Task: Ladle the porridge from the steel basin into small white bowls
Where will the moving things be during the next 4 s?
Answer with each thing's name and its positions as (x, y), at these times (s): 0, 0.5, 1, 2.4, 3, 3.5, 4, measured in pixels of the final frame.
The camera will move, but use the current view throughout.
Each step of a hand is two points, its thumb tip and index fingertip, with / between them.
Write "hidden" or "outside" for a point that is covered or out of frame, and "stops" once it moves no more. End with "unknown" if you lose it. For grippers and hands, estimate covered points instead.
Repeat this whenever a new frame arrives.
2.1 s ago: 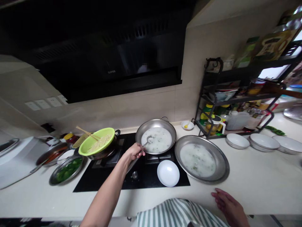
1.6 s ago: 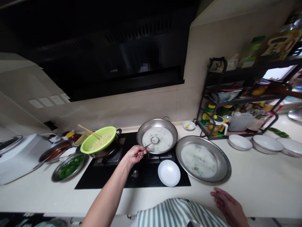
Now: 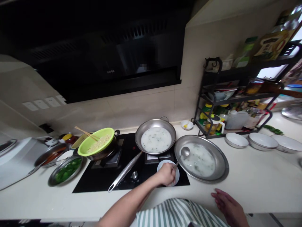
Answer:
metal ladle: (181, 158) (151, 142) (151, 143) (176, 149) (182, 155) (163, 139) (153, 143)
left hand: (177, 173)/(179, 173) (151, 149)/(152, 150) (152, 147)/(153, 147) (169, 157)/(174, 157) (172, 172)/(175, 169) (159, 151)/(162, 149) (151, 150)/(152, 151)

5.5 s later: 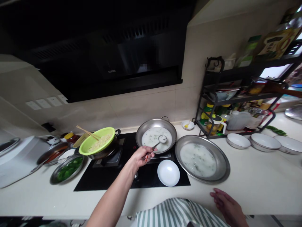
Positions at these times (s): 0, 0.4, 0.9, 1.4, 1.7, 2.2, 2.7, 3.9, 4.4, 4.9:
metal ladle: (158, 144) (180, 156) (183, 155) (153, 143) (155, 144) (155, 143) (155, 143) (183, 156) (159, 141) (149, 142)
left hand: (154, 151)/(156, 150) (174, 164)/(177, 164) (177, 170)/(180, 171) (152, 150)/(154, 151) (153, 150)/(155, 150) (150, 149)/(153, 148) (150, 149)/(153, 148) (177, 172)/(179, 174) (156, 149)/(159, 149) (148, 148)/(150, 148)

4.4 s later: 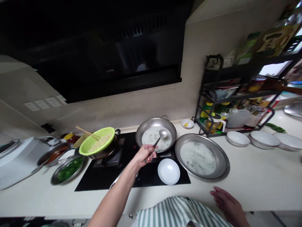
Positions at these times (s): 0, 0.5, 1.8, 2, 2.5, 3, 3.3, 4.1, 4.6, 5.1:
metal ladle: (159, 140) (149, 141) (155, 143) (157, 143) (179, 152) (185, 155) (163, 139) (155, 141) (155, 142) (159, 142)
left hand: (156, 148)/(159, 148) (148, 147)/(150, 147) (150, 150)/(153, 148) (152, 150)/(155, 149) (173, 161)/(177, 161) (180, 170)/(182, 170) (161, 149)/(164, 149) (152, 147)/(154, 146) (151, 148)/(153, 147) (154, 149)/(158, 148)

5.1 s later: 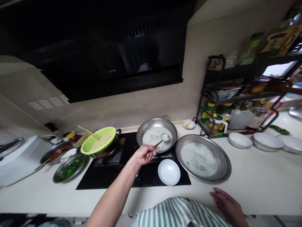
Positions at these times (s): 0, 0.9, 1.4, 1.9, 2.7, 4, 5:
metal ladle: (160, 142) (184, 157) (158, 141) (159, 143) (155, 142) (157, 144) (186, 160)
left hand: (154, 149)/(158, 148) (179, 174)/(181, 174) (156, 148)/(159, 148) (157, 148)/(159, 149) (151, 148)/(154, 147) (152, 150)/(154, 149) (181, 177)/(182, 176)

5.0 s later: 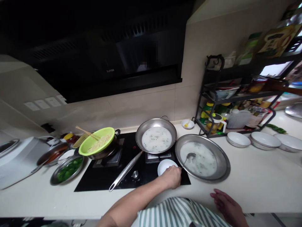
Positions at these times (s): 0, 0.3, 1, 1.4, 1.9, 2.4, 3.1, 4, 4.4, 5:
metal ladle: (186, 160) (179, 149) (157, 143) (156, 144) (156, 145) (160, 143) (182, 157) (148, 146) (149, 147) (151, 147)
left hand: (181, 177)/(182, 177) (175, 160)/(178, 160) (156, 150)/(156, 150) (152, 149)/(154, 148) (151, 150)/(154, 149) (155, 150)/(158, 149) (176, 173)/(178, 172) (147, 153)/(147, 156) (146, 156)/(146, 158) (150, 154)/(147, 156)

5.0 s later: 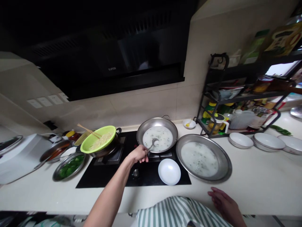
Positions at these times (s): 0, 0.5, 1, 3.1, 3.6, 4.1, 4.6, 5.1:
metal ladle: (152, 146) (156, 146) (167, 147) (156, 148) (156, 146) (172, 148) (187, 157) (191, 159)
left hand: (150, 153)/(148, 155) (151, 152)/(153, 152) (161, 155)/(165, 154) (151, 152)/(153, 152) (153, 151)/(153, 152) (167, 156)/(170, 156) (181, 175)/(183, 171) (197, 168)/(190, 164)

